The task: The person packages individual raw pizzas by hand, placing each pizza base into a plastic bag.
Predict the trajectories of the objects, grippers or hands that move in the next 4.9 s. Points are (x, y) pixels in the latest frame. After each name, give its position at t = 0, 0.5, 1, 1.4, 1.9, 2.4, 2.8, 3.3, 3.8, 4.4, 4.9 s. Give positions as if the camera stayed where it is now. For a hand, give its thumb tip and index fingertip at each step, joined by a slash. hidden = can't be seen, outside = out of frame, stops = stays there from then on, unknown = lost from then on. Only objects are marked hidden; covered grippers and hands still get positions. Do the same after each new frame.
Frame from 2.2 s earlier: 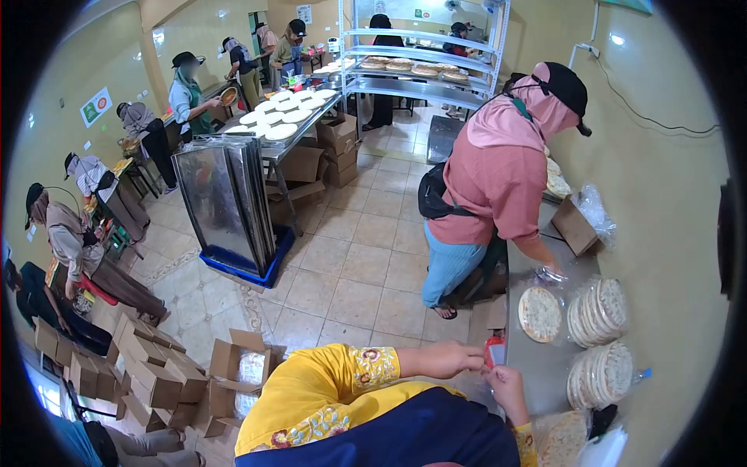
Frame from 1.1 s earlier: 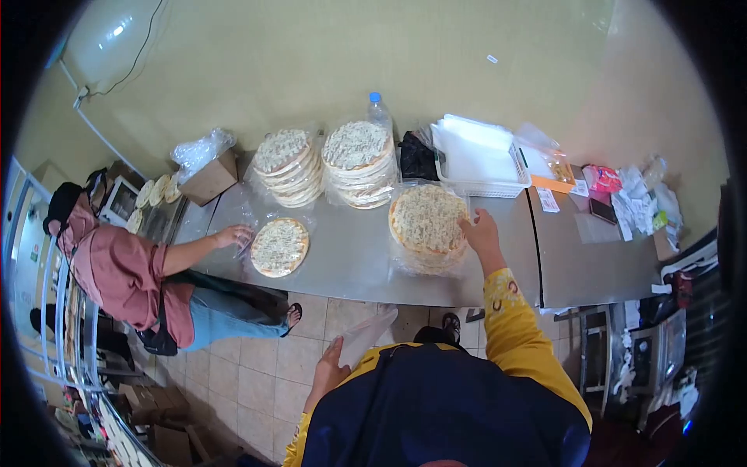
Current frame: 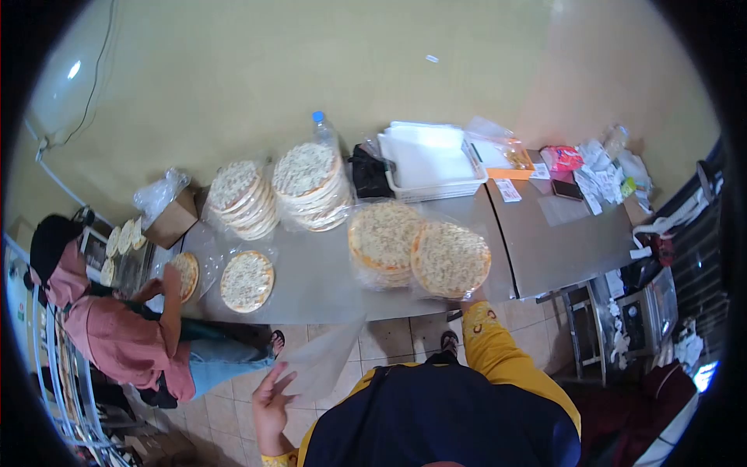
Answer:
wrapped raw cheese pizza: (451, 259) (505, 268) (536, 288) hidden hidden hidden hidden (519, 246) (496, 258) (549, 239) (559, 232)
clear plastic bag: (321, 362) (459, 228) (513, 237) (518, 232) (511, 232) (515, 237) (512, 241) (522, 243) (510, 254) (551, 237) (561, 234)
left hand: (282, 397)/(280, 365) (419, 283)/(434, 233) (501, 246)/(508, 220) (498, 249)/(514, 229) (497, 255)/(496, 252) (512, 267)/(507, 267) (510, 271)/(504, 272) (521, 272)/(516, 272) (539, 292)/(536, 289) (478, 213)/(474, 204) (407, 167)/(394, 163)
right hand: (492, 268)/(469, 254) (539, 265)/(520, 253) (570, 269)/(554, 261) unknown

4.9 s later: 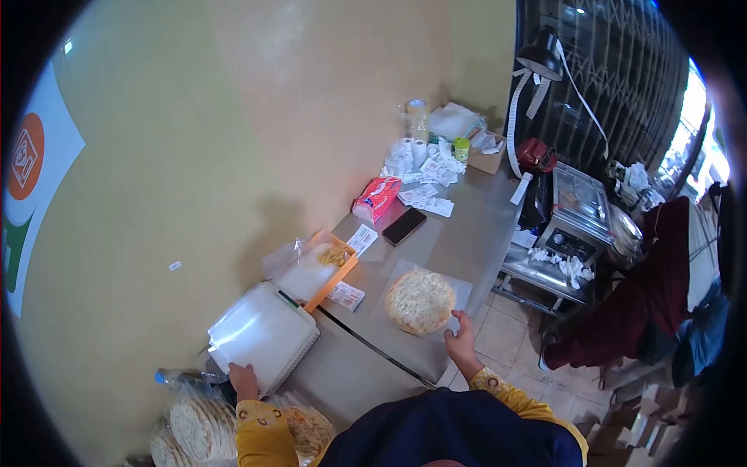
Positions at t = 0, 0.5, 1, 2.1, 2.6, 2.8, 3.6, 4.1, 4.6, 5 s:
wrapped raw cheese pizza: (303, 428) (303, 428) (303, 428) (303, 428) (303, 428) (303, 428) (283, 446) (283, 438) (284, 439) hidden
clear plastic bag: (259, 333) (273, 324) (450, 325) (507, 363) (499, 387) (502, 391) outside outside outside (356, 445)
left hand: (249, 363)/(239, 366) (252, 347)/(259, 350) (428, 360)/(434, 361) (480, 378)/(482, 371) (480, 395)/(478, 389) (482, 405)/(490, 392) outside outside outside outside
right hand: (449, 331)/(455, 312) (442, 326)/(446, 310) (477, 328)/(463, 326) (504, 362)/(507, 353) (515, 379)/(511, 372) (507, 386)/(501, 380) (318, 439)/(320, 425) (292, 434)/(303, 423) (295, 437)/(283, 432) unknown

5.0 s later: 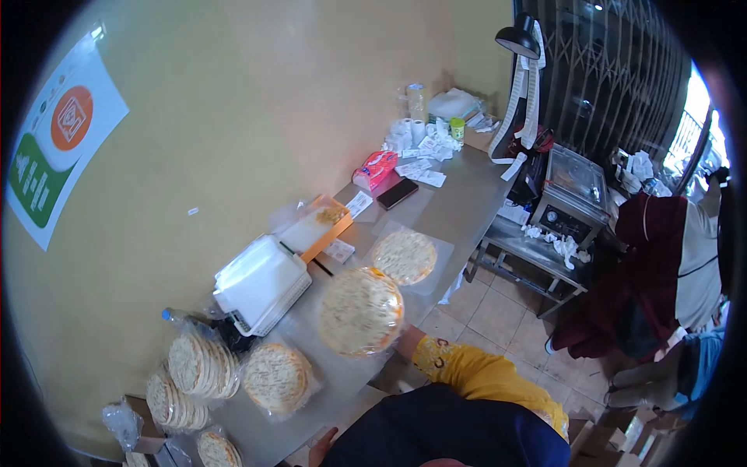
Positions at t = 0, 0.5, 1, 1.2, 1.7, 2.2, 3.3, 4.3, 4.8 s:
wrapped raw cheese pizza: hidden hidden hidden hidden hidden hidden (379, 302) (370, 334) (399, 254)
clear plastic bag: (318, 372) (311, 318) (365, 291) (351, 303) (344, 308) (354, 310) (370, 304) (364, 337) (400, 256)
left hand: (335, 434)/(332, 423) (311, 362)/(299, 331) (352, 321)/(345, 290) (353, 330)/(349, 300) (359, 342)/(354, 313) (372, 335)/(367, 337) (384, 335)/(382, 337) (401, 349)/(397, 351) (390, 333)/(386, 331)

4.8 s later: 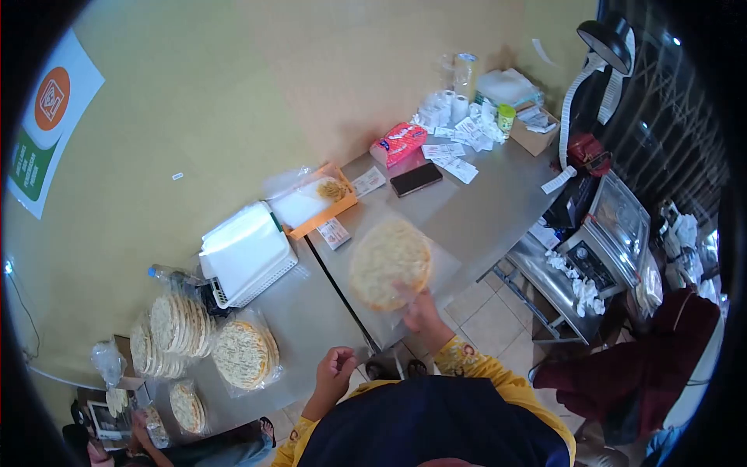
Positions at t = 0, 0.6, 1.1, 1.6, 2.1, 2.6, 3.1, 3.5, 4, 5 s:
wrapped raw cheese pizza: (391, 265) (408, 255) stops
clear plastic bag: (393, 266) (410, 256) stops
pink tissue pack: (398, 144) (398, 144) (393, 145) (343, 129) (384, 148) stops
printed label strip: hidden hidden (453, 126) (453, 126) (453, 126) (448, 135) (434, 139) (413, 159) stops
printed label strip: hidden hidden (468, 126) (468, 126) (468, 126) (468, 126) (468, 126) (469, 130) (442, 135) (439, 143)
printed label strip: hidden hidden hidden hidden hidden hidden hidden hidden (475, 131) (473, 147)
left hand: (353, 358)/(350, 353) (331, 321)/(336, 322) (323, 325)/(332, 327) stops
right hand: (396, 283)/(399, 268) (458, 233)/(463, 227) (391, 144)/(390, 139) (365, 112)/(368, 110) (421, 144)/(419, 135) (466, 141)/(462, 136) (458, 133)/(458, 123) (480, 141)/(483, 138) (462, 147)/(462, 143) (480, 148)/(490, 140)

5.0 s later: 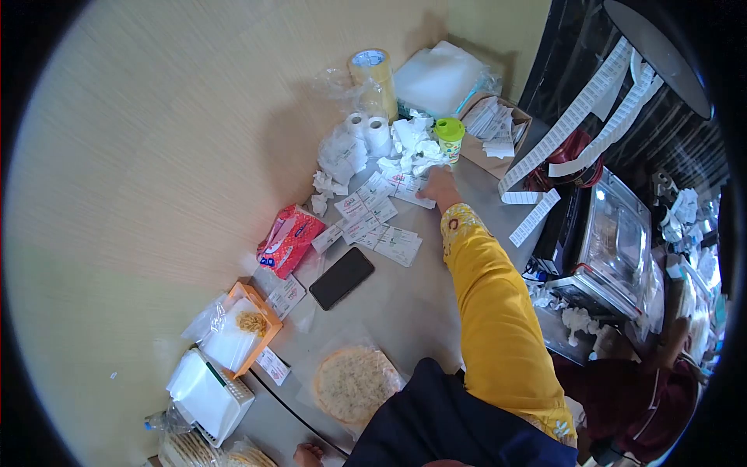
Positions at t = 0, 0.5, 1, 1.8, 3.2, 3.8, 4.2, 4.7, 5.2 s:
printed label strip: (410, 189) (437, 201) (362, 257) (374, 250) stops
crumpled white tissue: hidden hidden hidden hidden (423, 183) (427, 175) (425, 191) (394, 213) (232, 457)
left hand: (300, 441)/(307, 442) (302, 443)/(308, 444) (306, 442)/(310, 444) outside (286, 438)/(286, 430) (279, 434)/(277, 427) (284, 438)/(282, 431) (269, 419)/(261, 407) (261, 425)/(197, 405)
right hand: (420, 196)/(431, 175) (453, 216)/(465, 212) (367, 295)/(374, 274) outside/(287, 464) (322, 210)/(319, 208) (425, 187)/(427, 181) (423, 200)/(427, 193) (387, 225)/(389, 215) (268, 462)/(250, 462)

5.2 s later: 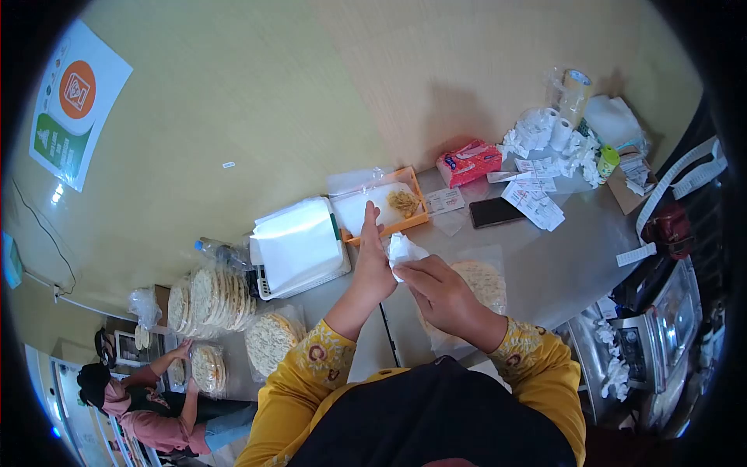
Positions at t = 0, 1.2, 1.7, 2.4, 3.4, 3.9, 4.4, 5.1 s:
clear plastic bag: hidden hidden (289, 251) (264, 274) (389, 463) (371, 466) (308, 436) (257, 424)
left hand: (416, 258)/(369, 203) (345, 357)/(342, 345) (303, 401)/(301, 387) (232, 394)/(225, 376) outside/(339, 466) (339, 459)/(345, 454) (277, 449)/(281, 436) (239, 434)/(240, 420)
right hand: (415, 288)/(404, 274) (457, 160)/(456, 151) (318, 269)/(308, 247) (263, 310)/(272, 305) outside outside/(373, 465) (317, 430)/(322, 415) (280, 346)/(296, 335)

